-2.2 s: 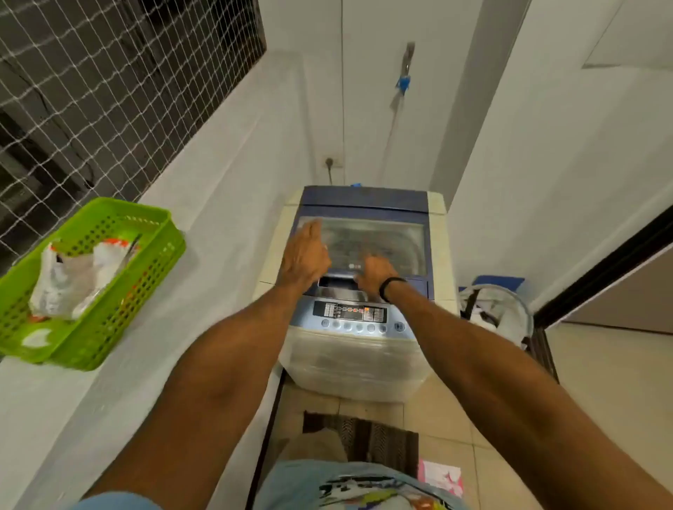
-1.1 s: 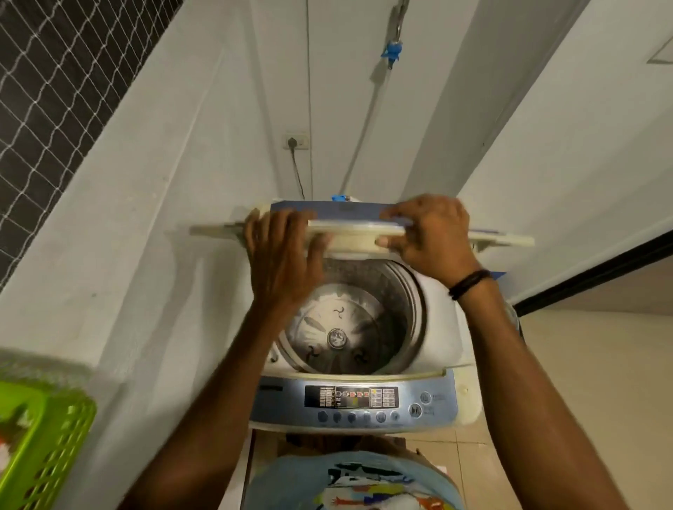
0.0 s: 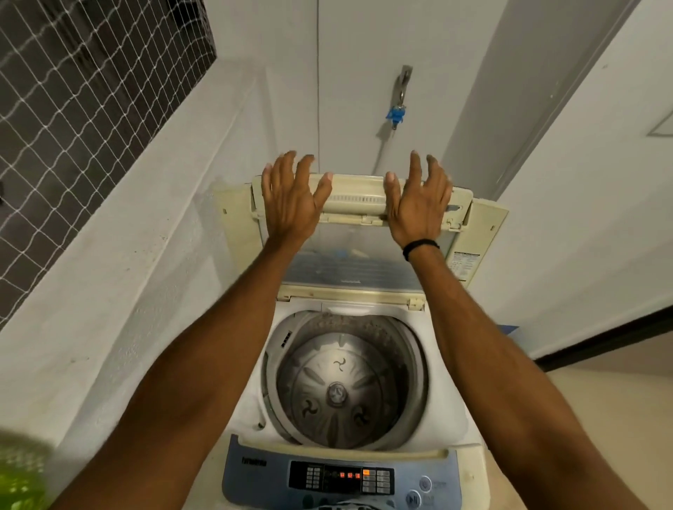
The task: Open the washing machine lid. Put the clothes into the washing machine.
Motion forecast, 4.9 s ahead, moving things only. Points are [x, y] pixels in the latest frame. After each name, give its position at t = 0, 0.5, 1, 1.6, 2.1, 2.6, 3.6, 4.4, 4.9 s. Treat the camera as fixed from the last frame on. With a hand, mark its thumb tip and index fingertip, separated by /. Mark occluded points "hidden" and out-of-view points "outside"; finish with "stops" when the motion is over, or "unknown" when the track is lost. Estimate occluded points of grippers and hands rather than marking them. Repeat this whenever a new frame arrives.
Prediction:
washing machine lid: [355, 233] [352, 244] [364, 245] stops
white garment: hidden hidden [476, 397] [476, 397] [476, 397] [471, 395] [551, 388] [482, 364] [356, 330]
left hand: [324, 175]/[307, 162] [319, 221]/[289, 186] [338, 335]/[318, 305] outside [565, 492]/[568, 497] [472, 403]/[471, 405] [576, 378]/[577, 375] unknown
right hand: [395, 175]/[415, 160] [377, 252]/[413, 216] [390, 373]/[386, 374] outside [602, 507]/[592, 506] [481, 387]/[490, 374] [622, 376]/[610, 370] [595, 354]/[565, 335] [419, 350]/[404, 340]

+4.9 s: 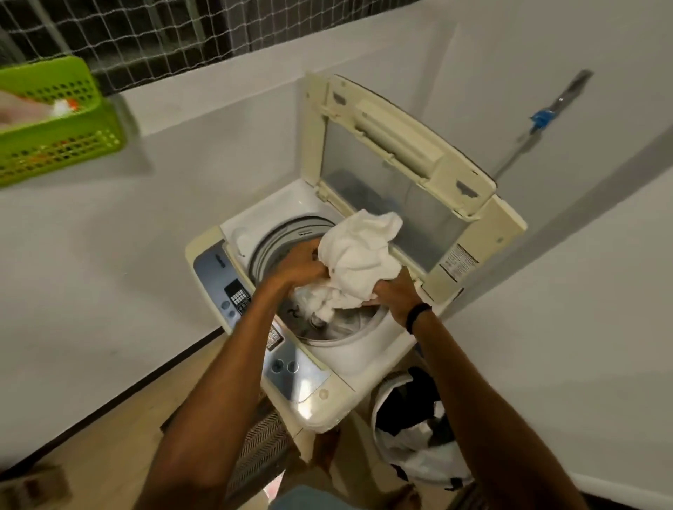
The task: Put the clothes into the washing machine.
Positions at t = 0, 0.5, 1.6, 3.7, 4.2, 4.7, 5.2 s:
white garment: [352, 261] [317, 310] stops
black garment: [406, 404] [406, 404] [411, 396] hidden hidden [341, 228] [319, 289]
left hand: [334, 274]/[337, 248] [322, 304]/[315, 295] [419, 466]/[412, 469] unknown
right hand: [363, 277]/[361, 265] [367, 300]/[363, 293] [442, 385]/[436, 392] unknown

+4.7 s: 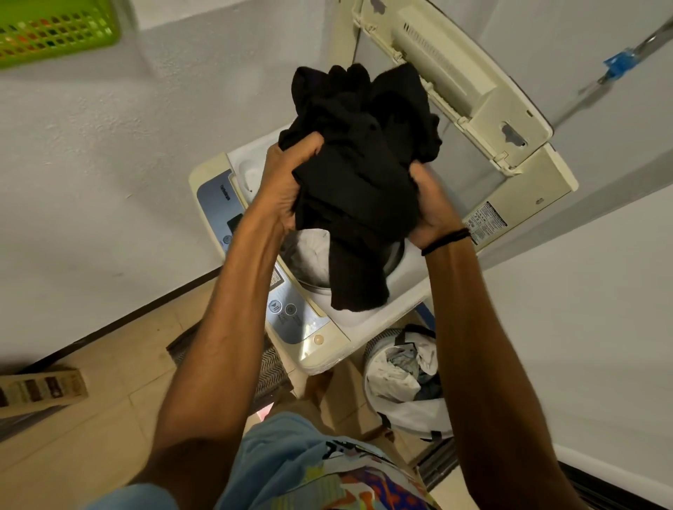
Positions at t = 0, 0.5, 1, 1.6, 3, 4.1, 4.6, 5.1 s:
black garment: [357, 168] [325, 236] [325, 236] [325, 236] [325, 236] [325, 236] [325, 236] hidden
white garment: [392, 379] [392, 379] [392, 379] [393, 375] [402, 291] [332, 264] [332, 264] hidden
left hand: [332, 145]/[324, 150] [324, 236]/[304, 222] [425, 334]/[426, 329] [401, 373]/[404, 375] [391, 313]/[388, 274] [365, 313]/[373, 306] [394, 405]/[387, 398] [395, 386]/[395, 390]
right hand: [406, 165]/[386, 163] [389, 242]/[384, 249] [443, 361]/[438, 363] [412, 384]/[420, 386] [442, 291]/[431, 283] [410, 315]/[405, 316] [444, 436]/[442, 436] [428, 373]/[422, 377]

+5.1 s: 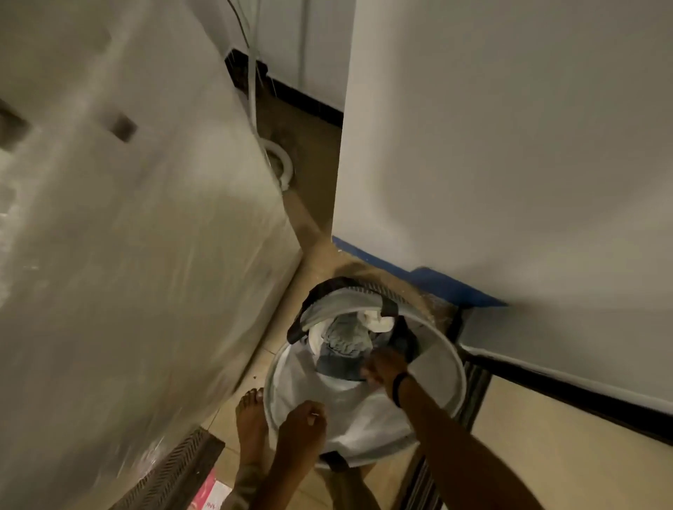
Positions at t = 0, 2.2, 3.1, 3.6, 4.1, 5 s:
white garment: [375, 321] outside outside stops
light blue denim garment: [345, 345] [345, 345] [345, 345] [350, 339] [356, 380] hidden

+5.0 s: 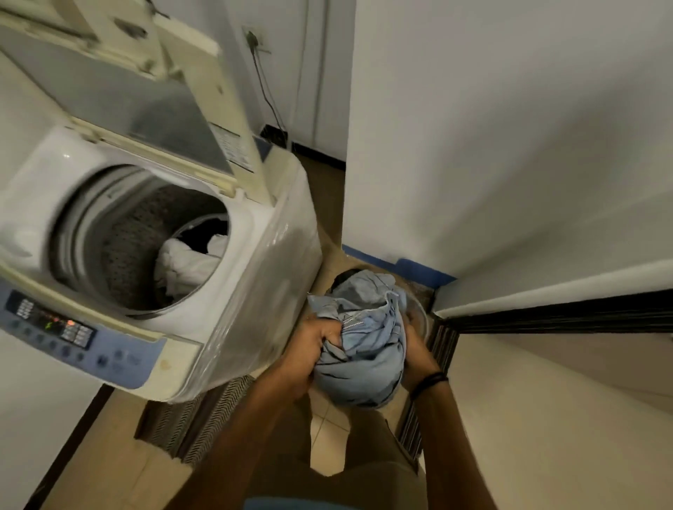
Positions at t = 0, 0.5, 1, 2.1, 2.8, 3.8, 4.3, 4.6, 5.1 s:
light blue denim garment: [361, 336] [259, 286] [176, 183] [154, 156] [189, 232] stops
off-white garment: [346, 312] [346, 312] [346, 312] [346, 312] [346, 312] [358, 316] [331, 309] [306, 302] [189, 271]
left hand: [340, 341]/[351, 348] [172, 338]/[207, 334] outside outside/[2, 201] [254, 282]/[259, 280] [346, 323]/[349, 321] unknown
right hand: [391, 310]/[374, 308] [132, 312]/[173, 253] outside/[27, 219] [31, 185]/[71, 151] [300, 295]/[294, 300] [370, 315]/[376, 318] unknown

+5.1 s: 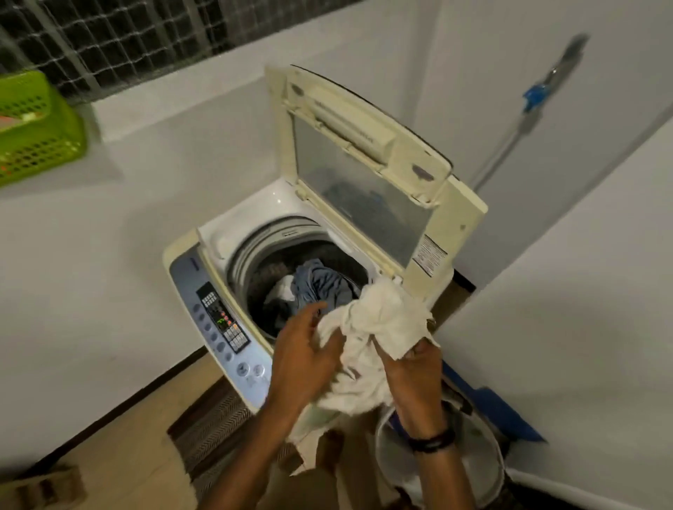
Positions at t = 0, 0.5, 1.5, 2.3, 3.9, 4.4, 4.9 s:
off-white garment: [370, 342] [308, 279] hidden hidden [246, 322] hidden hidden
bunch of blue and gray clothes: [397, 423] [397, 423] [397, 423] [417, 425] [394, 332] [317, 292] [313, 286]
left hand: [343, 328]/[334, 305] [278, 275]/[270, 263] [421, 439]/[415, 435] [415, 422]/[420, 422] [328, 369]/[326, 319] [237, 261]/[239, 261] [262, 259]/[259, 266]
right hand: [367, 329]/[381, 318] [320, 292]/[329, 280] [438, 460]/[433, 467] [439, 444]/[446, 452] unknown

